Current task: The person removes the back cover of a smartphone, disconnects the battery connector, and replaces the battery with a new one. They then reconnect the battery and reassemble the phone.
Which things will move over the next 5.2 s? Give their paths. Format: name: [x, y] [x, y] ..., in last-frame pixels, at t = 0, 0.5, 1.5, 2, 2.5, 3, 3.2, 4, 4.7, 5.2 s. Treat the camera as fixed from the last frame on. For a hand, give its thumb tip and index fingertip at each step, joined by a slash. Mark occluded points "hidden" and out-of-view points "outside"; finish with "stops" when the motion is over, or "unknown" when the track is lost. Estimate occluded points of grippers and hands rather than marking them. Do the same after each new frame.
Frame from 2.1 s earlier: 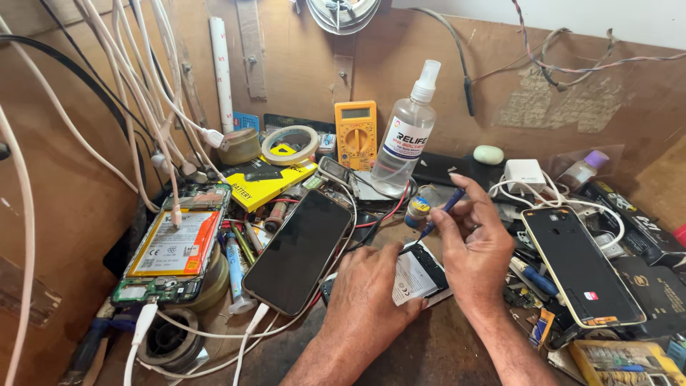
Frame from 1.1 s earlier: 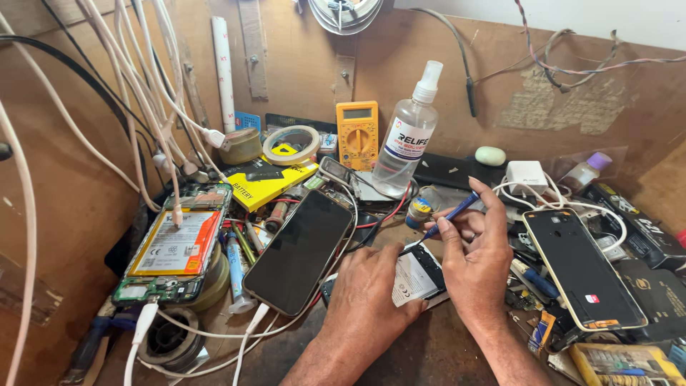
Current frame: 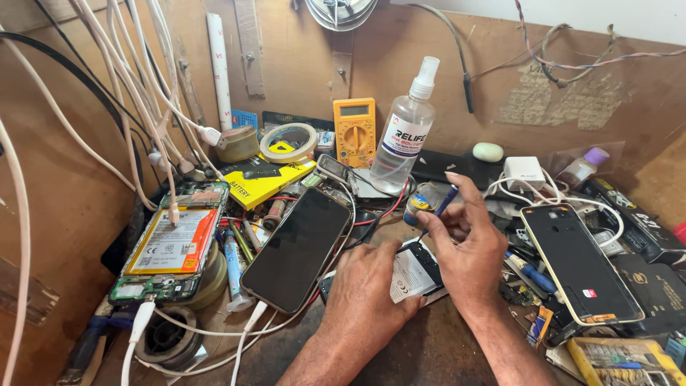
blue precision screwdriver: [441, 208] [468, 215] [455, 218] [458, 217] [456, 213] [452, 216] [454, 211] [454, 214] [458, 213] [462, 215]
right hand: [426, 217]/[452, 175] [457, 222]/[488, 177] [439, 228]/[468, 184] [444, 216]/[468, 175] [450, 212]/[469, 177] [439, 215]/[464, 177] [449, 212]/[464, 177] [445, 213]/[466, 175] [450, 220]/[477, 173] [453, 223]/[481, 178]

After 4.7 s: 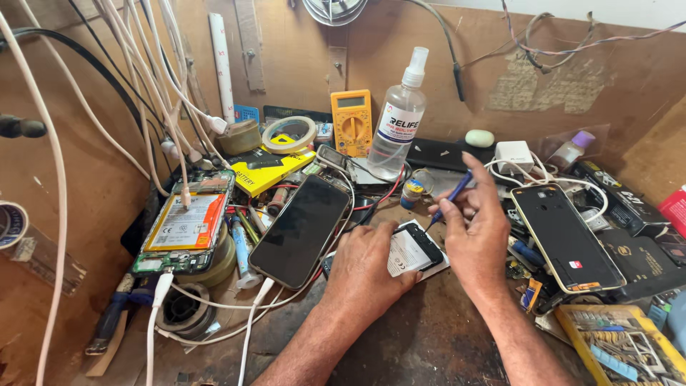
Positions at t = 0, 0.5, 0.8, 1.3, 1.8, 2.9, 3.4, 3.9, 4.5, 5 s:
blue precision screwdriver: [451, 196] [454, 198] [455, 198] [453, 198] [458, 200] [453, 199] [454, 198] [459, 207] [452, 210] [446, 224]
left hand: [415, 279]/[394, 227] [416, 278]/[394, 228] [416, 278]/[394, 228] [417, 279]/[396, 228] [416, 279]/[396, 227] [417, 279]/[396, 228] [416, 280]/[396, 227] [416, 277]/[402, 213] [417, 272]/[398, 212] [413, 268]/[392, 212]
right hand: [443, 203]/[468, 157] [447, 205]/[471, 161] [446, 205]/[470, 161] [441, 203]/[464, 164] [450, 203]/[475, 160] [440, 202]/[463, 164] [445, 202]/[469, 158] [449, 207]/[447, 221] [440, 214]/[436, 231] [423, 250]/[417, 231]

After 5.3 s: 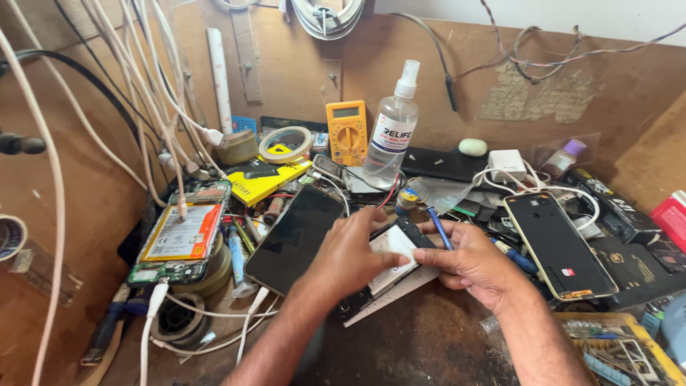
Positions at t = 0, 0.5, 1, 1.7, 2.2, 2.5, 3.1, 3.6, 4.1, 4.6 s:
blue precision screwdriver: [441, 231] [446, 231] [474, 205] [455, 206] [447, 205] [446, 205] [435, 207] [433, 206] [437, 206] [439, 208]
black smartphone with exposed white battery: [384, 268] [375, 279] [377, 284] [378, 288] stops
left hand: [402, 263]/[379, 219] [396, 254]/[390, 242] [396, 250]/[401, 232] [395, 242]/[398, 236] [398, 241]/[401, 241] [397, 240]/[399, 238] [399, 241]/[401, 240] [398, 240]/[398, 238] [398, 243]/[399, 239] [396, 250]/[402, 237]
right hand: [419, 257]/[416, 235] [427, 243]/[422, 239] [469, 204]/[464, 200] [446, 206]/[476, 176] [435, 206]/[464, 174] [434, 208]/[462, 174] [417, 213]/[448, 172] [416, 221]/[444, 173] [420, 212]/[444, 174] [433, 201]/[451, 170]

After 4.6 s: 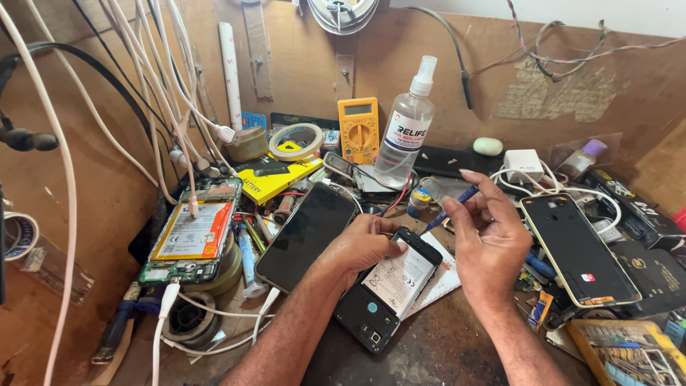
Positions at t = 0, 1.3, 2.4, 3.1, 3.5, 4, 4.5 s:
blue precision screwdriver: [452, 208] [452, 202] [454, 202] [469, 198] [491, 197] [522, 199] [525, 203]
black smartphone with exposed white battery: [388, 288] [389, 288] [389, 287] [387, 286] [382, 277] [384, 309] [398, 311]
left hand: [406, 250]/[411, 236] [406, 248]/[410, 235] [406, 247]/[410, 238] [405, 245]/[398, 232] [396, 234]/[394, 230] [411, 272]/[406, 245] [426, 285]/[437, 254]
right hand: [446, 201]/[466, 169] [440, 202]/[463, 164] [444, 208]/[474, 161] [453, 206]/[504, 159] [476, 199]/[529, 165] [513, 195]/[562, 175] [520, 197]/[565, 181]

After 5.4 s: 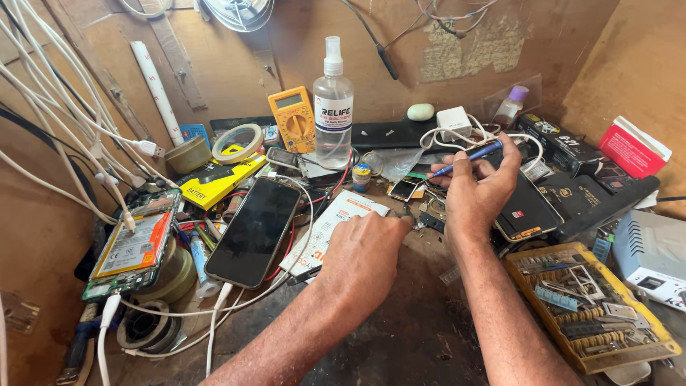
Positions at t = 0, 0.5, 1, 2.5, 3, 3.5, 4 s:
blue precision screwdriver: [467, 160] [466, 160] [464, 160] [405, 199] [401, 209] [402, 212] [427, 223]
black smartphone with exposed white battery: hidden hidden hidden [353, 265] [358, 265] [365, 263] [369, 263]
left hand: [382, 250]/[400, 231] [384, 255]/[402, 238] [380, 254]/[397, 233] [364, 231]/[364, 211] [368, 231]/[369, 212] [373, 229]/[373, 210] [376, 227]/[377, 209]
right hand: [461, 155]/[498, 133] [459, 156]/[498, 134] [457, 157]/[495, 134] [389, 219]/[395, 217] [387, 221]/[399, 220] [392, 222]/[404, 214] [417, 231]/[429, 226]

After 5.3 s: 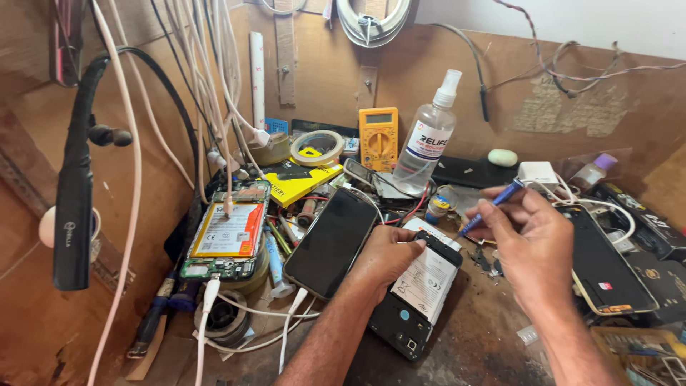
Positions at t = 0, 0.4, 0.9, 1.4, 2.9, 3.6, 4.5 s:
blue precision screwdriver: [489, 209] [464, 208] [459, 214] [457, 215] [473, 200] [440, 231] [428, 230]
right hand: [483, 207]/[485, 195] [459, 207]/[485, 179] [452, 213]/[479, 183] [452, 212]/[479, 182] [466, 207]/[494, 165] [429, 240]/[434, 233] [428, 240]/[438, 231]

